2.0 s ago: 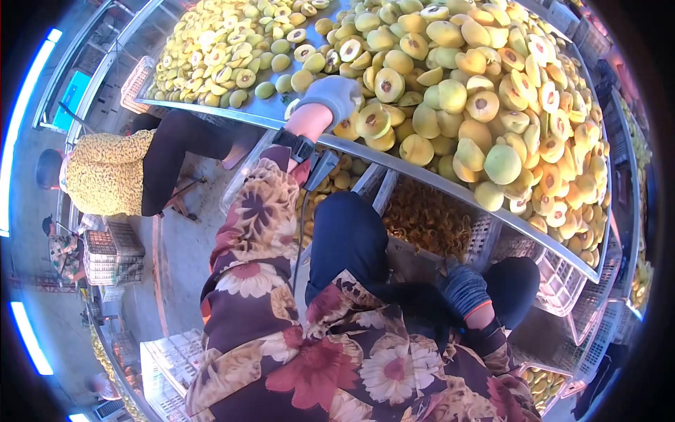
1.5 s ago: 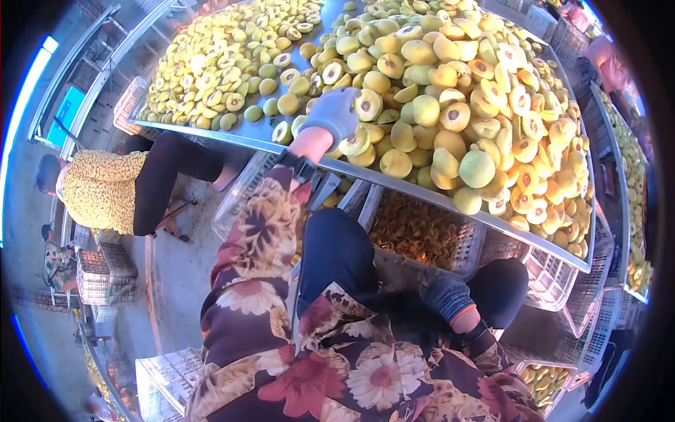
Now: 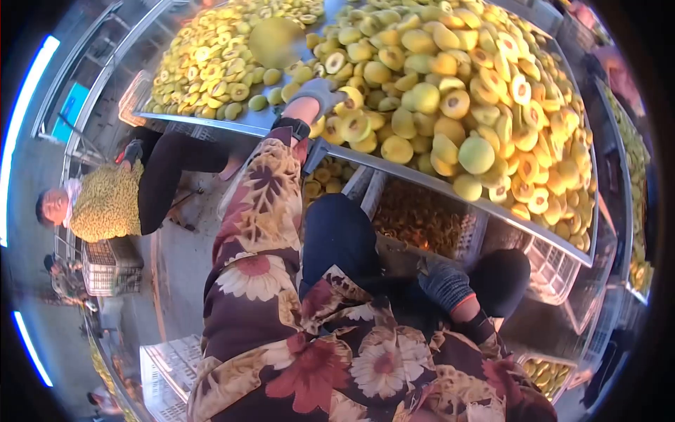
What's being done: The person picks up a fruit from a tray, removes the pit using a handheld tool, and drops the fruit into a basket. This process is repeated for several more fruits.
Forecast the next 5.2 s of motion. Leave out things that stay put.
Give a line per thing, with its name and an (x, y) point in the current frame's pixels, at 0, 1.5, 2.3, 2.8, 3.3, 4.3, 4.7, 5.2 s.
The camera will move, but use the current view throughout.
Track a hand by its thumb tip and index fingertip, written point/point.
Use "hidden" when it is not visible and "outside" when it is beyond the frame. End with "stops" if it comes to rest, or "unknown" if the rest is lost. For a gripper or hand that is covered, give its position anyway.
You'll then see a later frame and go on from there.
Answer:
metal pitting tool: (424, 264) (423, 267) (440, 226) (453, 187) (444, 248) (416, 249) (412, 266) (440, 249)
yellow peach half: hidden (363, 141) (373, 127) (424, 194) (424, 229) (416, 231) (416, 237) (409, 208)
left hand: (343, 98)/(336, 92) (352, 93)/(344, 72) (362, 136)/(371, 127) (403, 212)/(407, 190) (431, 240)/(435, 212) (400, 203)/(427, 222) (417, 202)/(429, 238) (392, 181)/(410, 181)
right hand: (421, 271)/(430, 266) (421, 273)/(429, 268) (420, 281)/(428, 265) (438, 205)/(428, 204) (434, 258)/(448, 244) (408, 265)/(414, 255) (412, 279)/(406, 287) (443, 263)/(436, 270)

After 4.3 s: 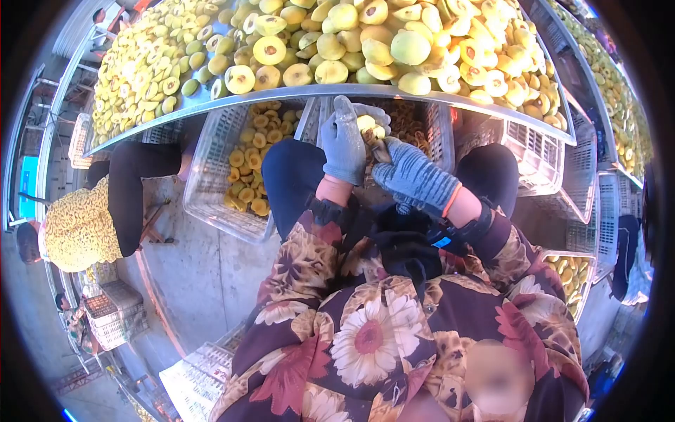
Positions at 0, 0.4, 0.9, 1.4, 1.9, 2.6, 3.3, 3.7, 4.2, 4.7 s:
metal pitting tool: (379, 150) (375, 156) (402, 138) (397, 152) (407, 125) (424, 73) (387, 121) (385, 133) (387, 135) (381, 128)
yellow peach half: (369, 128) (371, 132) (353, 106) hidden hidden hidden hidden hidden hidden hidden
orange-yellow peach half: (373, 13) (373, 13) (373, 13) (373, 13) (377, 9) (391, 98) (372, 107) (373, 114) (376, 119) (374, 112)
left hand: (339, 99)/(377, 114) (353, 88)/(385, 128) (322, 81)/(343, 79) (327, 41)/(305, 31) (382, 22)/(370, 5) (373, 95)/(376, 77) (385, 97)/(380, 83) (377, 99)/(380, 93) (354, 98)/(373, 102) (351, 99)/(367, 96)
right hand: (375, 168)/(379, 158) (381, 171)/(377, 183) (411, 151)/(407, 162) (399, 164)/(406, 152) (427, 159)/(426, 146) (414, 91)/(415, 82) (381, 138)/(391, 128) (380, 155)/(383, 139) (393, 151)/(386, 158) (398, 148)/(380, 154)

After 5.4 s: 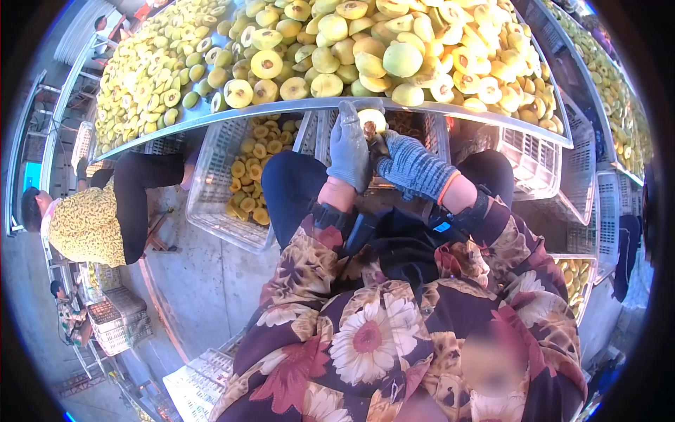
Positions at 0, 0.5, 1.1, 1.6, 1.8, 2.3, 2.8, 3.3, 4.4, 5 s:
metal pitting tool: (378, 142) (382, 128) hidden hidden hidden hidden hidden (438, 159) (382, 171) (379, 174)
orange-yellow peach half: (370, 122) (360, 133) (238, 154) hidden hidden hidden hidden hidden hidden hidden
yellow-green peach half: hidden hidden hidden hidden hidden (354, 150) (381, 185) (385, 173) (369, 164) (366, 163)
left hand: (362, 114)/(365, 105) (336, 106)/(368, 109) (227, 143)/(233, 138) (337, 68)/(317, 50) (337, 71)/(308, 46) (362, 178)/(353, 130) (386, 215)/(387, 155) (388, 187)/(392, 136) (347, 133)/(380, 141) (337, 130)/(376, 141)
right hand: (376, 162)/(380, 146) (397, 146)/(397, 135) (405, 171)/(405, 159) (392, 185)/(397, 171) (400, 159)/(401, 141) (382, 127)/(378, 112) (409, 161)/(411, 137) (422, 168)/(432, 155) (381, 186)/(385, 165) (372, 187)/(376, 176)

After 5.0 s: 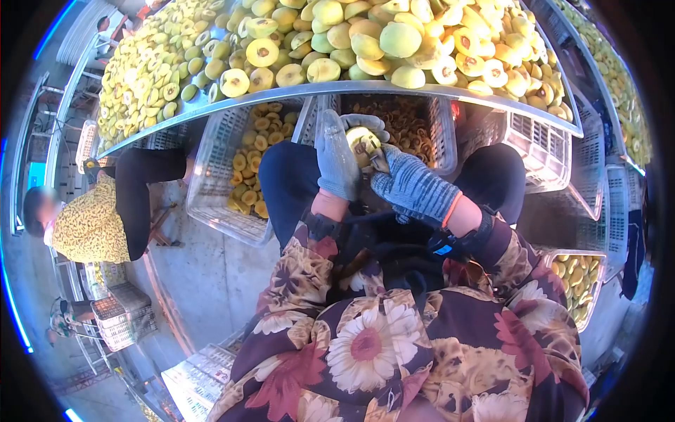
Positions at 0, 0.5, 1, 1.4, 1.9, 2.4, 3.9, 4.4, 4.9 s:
metal pitting tool: (378, 159) (376, 162) (380, 163) (386, 158) (399, 132) hidden hidden (469, 114) (500, 49)
yellow-green peach half: (362, 146) (366, 143) (373, 142) (378, 138) (367, 134) hidden hidden hidden hidden
left hand: (329, 111)/(373, 122) (339, 114)/(377, 126) (348, 106)/(384, 130) (351, 100)/(389, 127) (330, 100)/(374, 112) (223, 129)/(231, 129) (370, 133)/(377, 114) (384, 91)/(375, 73) (417, 61)/(411, 16)
right hand: (371, 173)/(375, 162) (374, 189)/(371, 184) (376, 182)/(375, 186) (381, 181)/(386, 168) (408, 150)/(411, 137) (432, 163)/(430, 158) (411, 160)/(409, 151) (459, 123)/(469, 115) (488, 55)/(500, 59)

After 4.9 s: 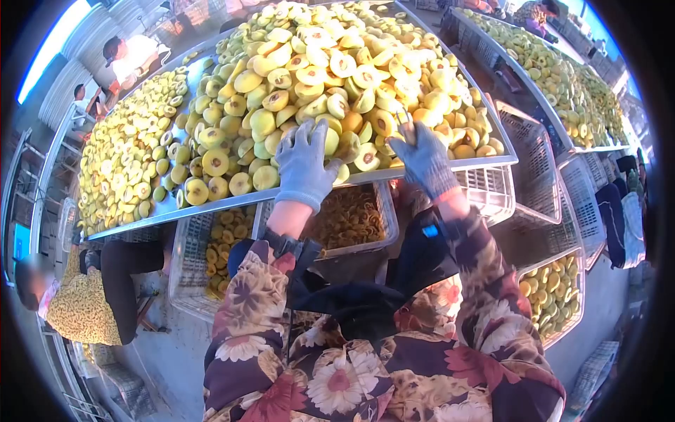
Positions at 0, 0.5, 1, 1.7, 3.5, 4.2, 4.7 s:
metal pitting tool: (406, 127) (388, 88) (346, 207) (330, 239) (327, 248) (328, 239) (337, 217)
pale yellow peach half: hidden (370, 98) (315, 214) (307, 238) (324, 234) (320, 217) (297, 218)
left hand: (334, 162)/(323, 124) (322, 171)/(303, 139) (275, 193)/(313, 185) (271, 219)/(316, 213) (318, 200)/(334, 222) (294, 196)/(324, 199) (261, 203)/(290, 197)
right hand: (394, 138)/(408, 135) (371, 95)/(375, 105) (337, 226)/(346, 215) (336, 256)/(340, 230) (323, 267)/(324, 274) (330, 265)/(328, 261) (347, 237)/(349, 225)

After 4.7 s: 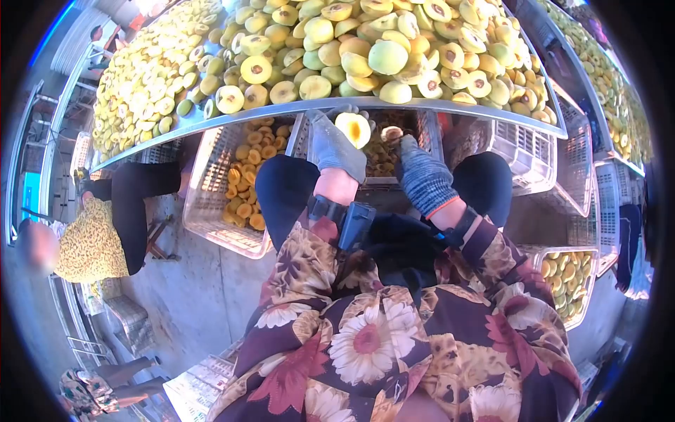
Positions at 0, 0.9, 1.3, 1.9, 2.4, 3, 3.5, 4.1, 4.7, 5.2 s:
metal pitting tool: (394, 138) (397, 185) (428, 171) (379, 117) (373, 134) (369, 149) (360, 158) (367, 150) (429, 67) (453, 67)
large green peach half: (387, 57) (389, 55) (368, 45) (353, 110) (355, 120) (356, 126) (365, 126) (348, 117) hidden hidden
left hand: (313, 108)/(348, 106) (389, 84)/(397, 39) (392, 58)/(376, 23) (366, 115)/(354, 86) (351, 113)/(338, 100) (328, 99)/(361, 107) (343, 101)/(349, 106) (314, 103)/(336, 98) (304, 107)/(298, 102) (383, 74)/(399, 85)
right hand: (403, 162)/(405, 149) (403, 196)/(407, 184) (423, 180)/(431, 171) (380, 139)/(390, 118) (375, 153)/(381, 129) (365, 170)/(371, 152) (367, 176)/(362, 174) (376, 169)/(368, 171) (413, 89)/(434, 51) (425, 88)/(443, 56)

